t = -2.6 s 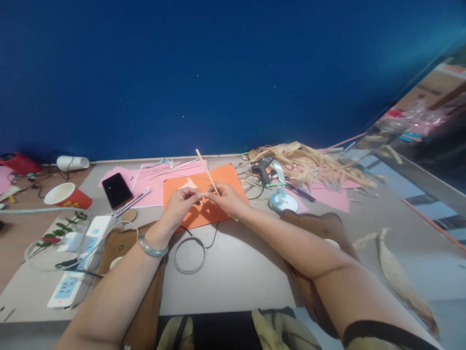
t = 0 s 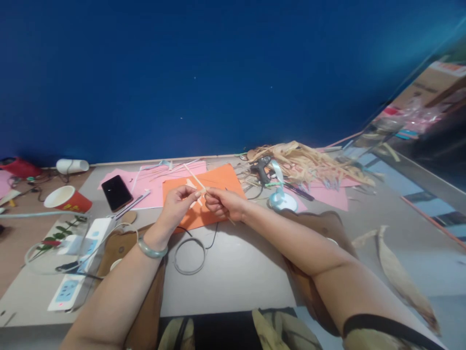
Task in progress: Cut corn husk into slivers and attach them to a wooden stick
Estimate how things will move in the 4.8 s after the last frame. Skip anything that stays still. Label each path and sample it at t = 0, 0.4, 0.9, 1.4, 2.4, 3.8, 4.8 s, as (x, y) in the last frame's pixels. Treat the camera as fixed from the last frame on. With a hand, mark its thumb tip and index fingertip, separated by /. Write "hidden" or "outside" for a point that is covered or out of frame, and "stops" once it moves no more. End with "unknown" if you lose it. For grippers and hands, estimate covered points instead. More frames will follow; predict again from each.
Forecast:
right hand: (204, 189)/(217, 200) (210, 181)/(222, 196) (200, 190)/(210, 203) (200, 189)/(212, 203) (204, 189)/(216, 199) (204, 192)/(203, 199) (204, 194)/(214, 205)

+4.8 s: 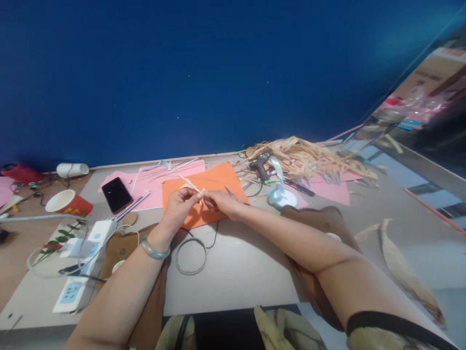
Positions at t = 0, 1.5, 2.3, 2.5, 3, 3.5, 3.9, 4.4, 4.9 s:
thin wooden stick: (202, 193) (203, 193) (212, 178) (218, 168) (210, 192) (215, 188) (207, 187) (208, 184) (209, 181)
pale corn husk sliver: (201, 193) (202, 195) (201, 187) (199, 183) (189, 191) hidden hidden hidden hidden
left hand: (202, 194)/(199, 198) (202, 196)/(199, 196) (197, 192)/(194, 194) (195, 191)/(194, 193) (187, 197)/(188, 199) (196, 197)/(196, 193) (200, 194)/(201, 198) (201, 200)/(204, 202) (202, 199)/(201, 199)
right hand: (203, 193)/(213, 204) (206, 196)/(216, 202) (215, 186)/(226, 193) (220, 172)/(228, 184) (214, 201)/(216, 201) (209, 197)/(211, 200) (200, 197)/(205, 200) (201, 194)/(206, 198) (202, 192)/(206, 195)

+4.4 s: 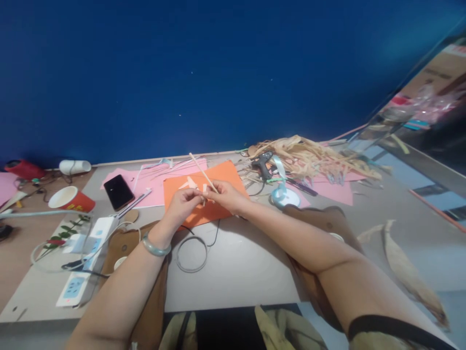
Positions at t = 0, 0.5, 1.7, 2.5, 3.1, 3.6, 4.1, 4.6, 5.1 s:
left hand: (203, 198)/(205, 200) (204, 197)/(203, 197) (203, 194)/(202, 196) (205, 193)/(206, 197) (204, 193)/(204, 195) (199, 189)/(199, 191) (199, 189)/(200, 193) (197, 187)/(199, 192) (204, 193)/(204, 196)

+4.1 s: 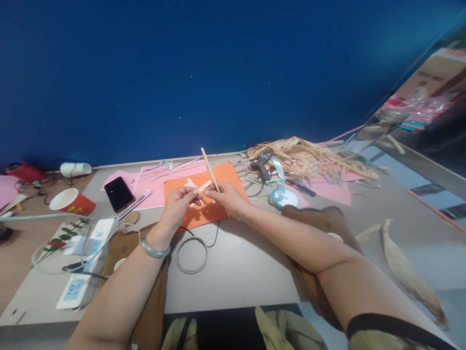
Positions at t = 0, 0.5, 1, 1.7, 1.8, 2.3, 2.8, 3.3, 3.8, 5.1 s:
thin wooden stick: (216, 181) (215, 180) (215, 181) (214, 180) (214, 181) (213, 181) (202, 192) (204, 192) (227, 163) (207, 187)
right hand: (204, 191)/(207, 194) (204, 191)/(207, 194) (204, 192)/(209, 195) (204, 193)/(210, 196) (204, 193)/(208, 195) (204, 192)/(208, 195) (201, 191)/(206, 205) (202, 191)/(210, 205) (222, 165)/(230, 182) (207, 186)/(217, 199)

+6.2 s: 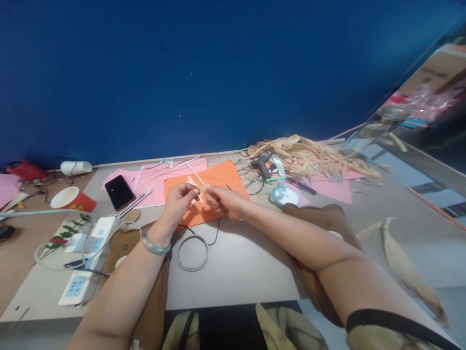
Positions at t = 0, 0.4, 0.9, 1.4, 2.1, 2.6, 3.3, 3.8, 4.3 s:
thin wooden stick: (205, 187) (209, 186) (217, 170) (214, 190) (212, 192) (212, 190) (216, 174) (200, 191) (202, 191)
pale corn husk sliver: (201, 189) (203, 180) (193, 180) (188, 191) hidden hidden hidden hidden hidden
pale corn husk sliver: hidden hidden hidden hidden (199, 204) (199, 196) (206, 193) (205, 184) (202, 192)
left hand: (200, 189)/(198, 193) (198, 186)/(198, 191) (189, 186)/(189, 190) (184, 198)/(188, 194) (206, 210)/(206, 210) (206, 203)/(203, 202) (206, 196)/(204, 200) (202, 191)/(200, 196) (204, 192)/(200, 195)
right hand: (205, 185)/(216, 200) (208, 178)/(214, 195) (211, 177)/(220, 188) (221, 196)/(222, 196) (221, 194)/(222, 197) (218, 192)/(220, 194) (208, 187)/(211, 188) (201, 189)/(208, 200) (202, 188)/(215, 198)

